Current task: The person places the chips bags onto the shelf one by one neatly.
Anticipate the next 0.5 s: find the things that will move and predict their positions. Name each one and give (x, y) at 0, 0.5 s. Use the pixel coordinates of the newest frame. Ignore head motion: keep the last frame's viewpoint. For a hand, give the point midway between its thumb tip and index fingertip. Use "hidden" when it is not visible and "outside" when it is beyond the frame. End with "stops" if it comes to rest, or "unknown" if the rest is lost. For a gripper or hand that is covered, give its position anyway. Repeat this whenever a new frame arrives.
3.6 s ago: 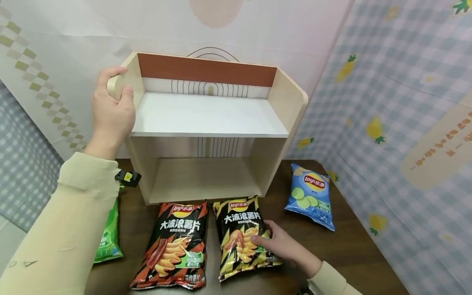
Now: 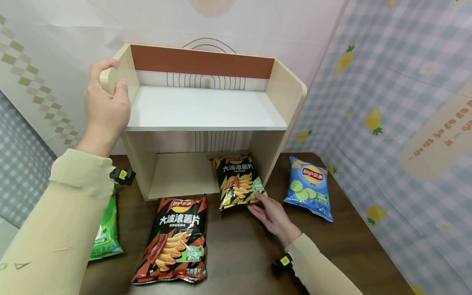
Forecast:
right hand: (258, 193) (246, 195)

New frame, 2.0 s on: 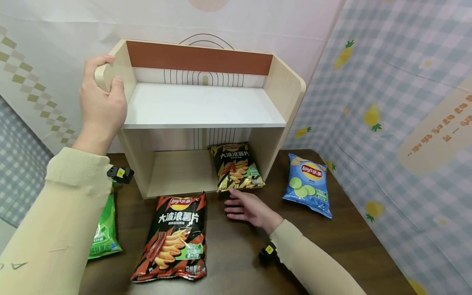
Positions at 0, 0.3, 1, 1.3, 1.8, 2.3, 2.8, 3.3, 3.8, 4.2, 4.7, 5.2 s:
black and red chips bag: (175, 237) (175, 237) (175, 237) (175, 237) (178, 236) (199, 232) (199, 233) (199, 233) (198, 232) (198, 231) stops
right hand: (232, 191) (216, 205) (199, 214) (198, 216) (199, 217) (216, 208) (221, 215) (219, 225) (217, 231) (216, 233) (214, 229) (213, 226)

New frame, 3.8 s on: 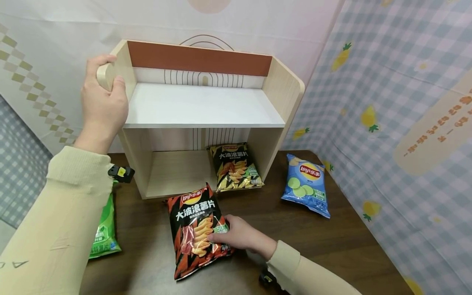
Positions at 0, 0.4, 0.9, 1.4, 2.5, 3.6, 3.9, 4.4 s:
black and red chips bag: (197, 231) (197, 230) (196, 229) (195, 227) (190, 190) (194, 185) (193, 177) (191, 176)
right hand: (216, 230) (215, 231) (213, 228) (212, 225) (203, 197) (211, 198) (209, 191) (200, 193)

